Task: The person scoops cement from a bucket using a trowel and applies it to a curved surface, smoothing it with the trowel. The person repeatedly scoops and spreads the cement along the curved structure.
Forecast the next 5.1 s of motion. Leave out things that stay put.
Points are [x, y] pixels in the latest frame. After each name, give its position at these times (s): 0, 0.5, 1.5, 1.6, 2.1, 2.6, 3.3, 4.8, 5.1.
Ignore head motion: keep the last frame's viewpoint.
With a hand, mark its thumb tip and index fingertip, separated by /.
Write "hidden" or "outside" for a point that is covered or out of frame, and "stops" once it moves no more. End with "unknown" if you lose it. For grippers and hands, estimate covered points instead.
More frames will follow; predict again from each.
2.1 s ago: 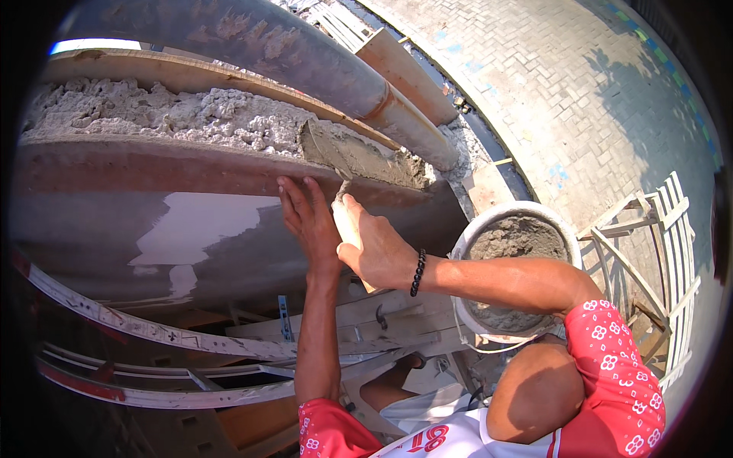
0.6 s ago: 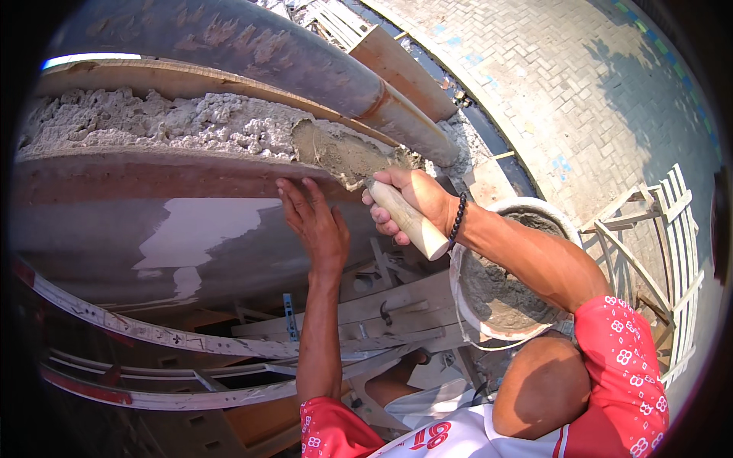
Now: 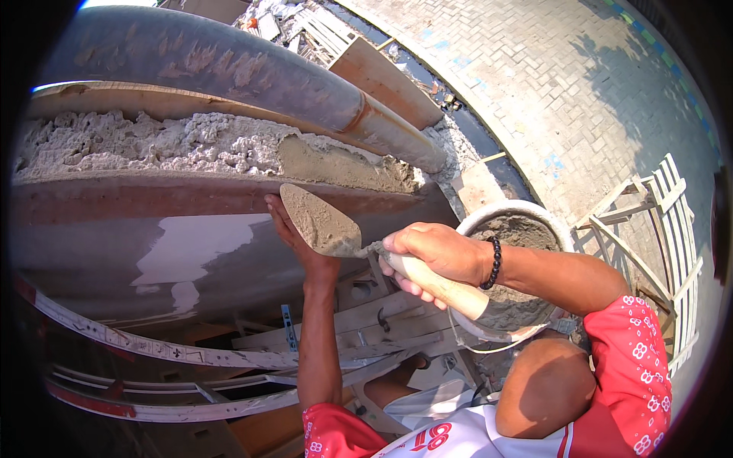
cement trowel with wooden handle: [364, 252] [570, 225] [543, 267] [544, 268] [548, 281] [373, 225] [304, 200] [356, 204] [297, 193]
left hand: [340, 219]/[278, 200] [323, 210]/[296, 185] [318, 210]/[290, 187] [317, 211]/[289, 189] [320, 214]/[293, 189] [314, 222]/[298, 196] [332, 215]/[307, 191] [318, 230]/[308, 207] [281, 196]/[222, 184]
right hand: [387, 245]/[391, 276] [611, 264]/[620, 246] [565, 292]/[566, 286] [568, 294]/[563, 285] [576, 313]/[561, 300] [402, 287]/[382, 256] [312, 265]/[316, 227] [358, 268]/[363, 216] [300, 255]/[307, 212]

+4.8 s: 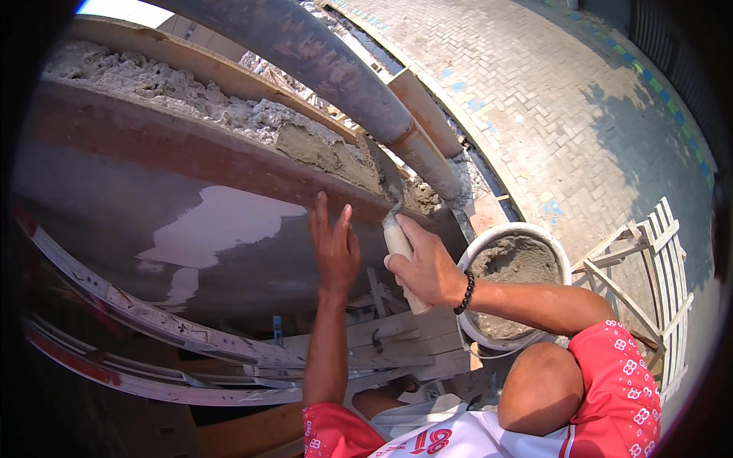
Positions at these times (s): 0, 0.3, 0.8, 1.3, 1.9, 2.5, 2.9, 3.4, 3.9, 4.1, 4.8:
cement trowel with wooden handle: [396, 206] [345, 189] [309, 199] [379, 198] [407, 247] [380, 215] [411, 257] [355, 193] [317, 221] [382, 222] [344, 202]
left hand: [350, 230]/[346, 207] [323, 194]/[278, 169] [339, 186]/[280, 172] [333, 191]/[276, 172] [331, 191]/[275, 171] [333, 191]/[277, 171] [333, 190]/[275, 171] [332, 189]/[277, 170] [341, 189]/[282, 170] stops
right hand: [392, 260]/[398, 219] [340, 244]/[349, 209] [320, 272]/[321, 220] [370, 254]/[377, 208] [408, 302]/[412, 253] [382, 267]/[384, 229] [402, 303]/[411, 264] [341, 246]/[352, 218] [321, 298]/[323, 232] [378, 303]/[377, 245] [340, 260]/[341, 240]

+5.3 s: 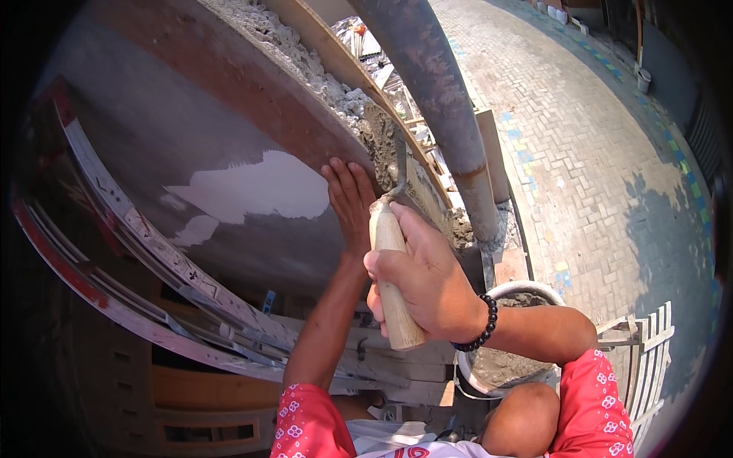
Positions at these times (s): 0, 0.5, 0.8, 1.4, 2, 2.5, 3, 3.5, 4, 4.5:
cement trowel with wooden handle: [395, 192] [365, 156] [361, 203] [373, 185] [395, 244] [404, 238] [441, 248] [437, 280] [377, 198] [469, 263]
left hand: [397, 195]/[354, 162] [395, 196]/[355, 164] [395, 205]/[354, 168] [397, 198]/[353, 162] [395, 204]/[336, 168] [382, 198]/[347, 162] [388, 198]/[349, 160] [388, 200]/[348, 162] [398, 194]/[355, 161] [392, 198]/[351, 161]
right hand: [368, 258]/[367, 222] [344, 216]/[368, 165] [346, 276]/[364, 221] [354, 247]/[376, 200] [381, 306]/[401, 247] [392, 286]/[404, 248] [416, 295]/[437, 255] [417, 325]/[434, 291] [349, 268]/[373, 220] [449, 298]/[455, 284]

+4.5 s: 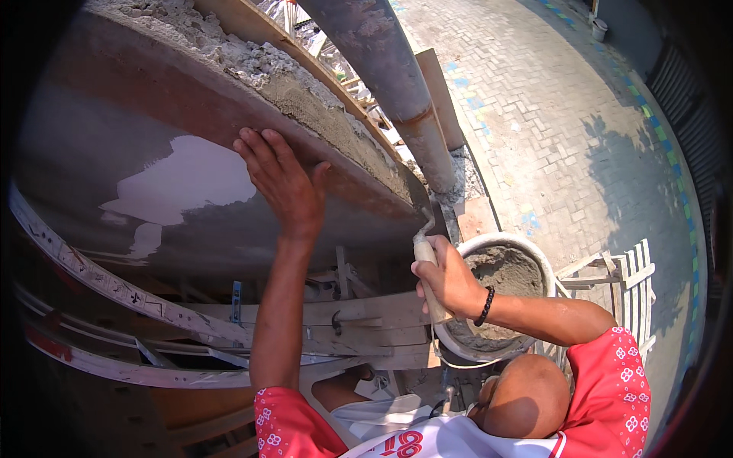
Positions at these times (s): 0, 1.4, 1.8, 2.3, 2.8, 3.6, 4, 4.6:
cement trowel with wooden handle: [428, 222] [424, 207] [425, 207] [422, 204] [414, 204] [392, 214] [407, 207] [405, 205]
right hand: [412, 265]/[417, 247] [413, 221]/[418, 226] [410, 224]/[417, 230] [412, 226]/[418, 229] [403, 223]/[412, 221] [375, 257]/[390, 244] [391, 228]/[402, 224] [391, 226]/[396, 222]

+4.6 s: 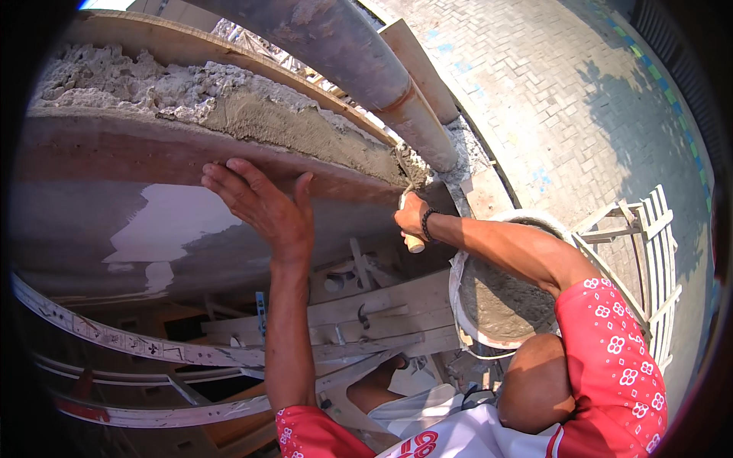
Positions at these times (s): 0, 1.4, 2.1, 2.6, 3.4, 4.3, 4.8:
cement trowel with wooden handle: [408, 191] [433, 236] [441, 178] [429, 181] [384, 179] [570, 254] [603, 267]
right hand: [397, 217]/[402, 210] [425, 248]/[429, 252] [441, 179]/[442, 183] [430, 184]/[421, 178] [386, 179]/[372, 178] [581, 276]/[578, 247] [640, 293]/[647, 279]

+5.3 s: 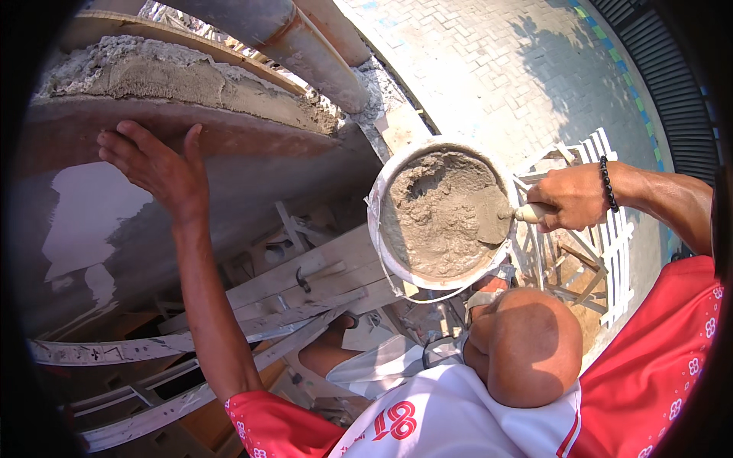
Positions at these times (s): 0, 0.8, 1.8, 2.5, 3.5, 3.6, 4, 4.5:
cement trowel with wooden handle: [506, 213] [371, 160] [120, 119] [194, 197] [283, 158] [317, 150] [530, 193] [474, 226]
left hand: [201, 120]/[121, 122] [197, 135]/[124, 129] [166, 121]/[103, 116] [173, 129]/[103, 126] [137, 124]/[48, 128] [134, 126]/[47, 131] [135, 107]/[47, 120] [138, 108]/[51, 118]
right hand: [548, 228]/[556, 216] [442, 231]/[404, 190] [169, 210]/[140, 129] [274, 257]/[220, 178] [353, 251]/[311, 168] [391, 234]/[349, 162] [571, 225]/[572, 210] [505, 241]/[508, 239]

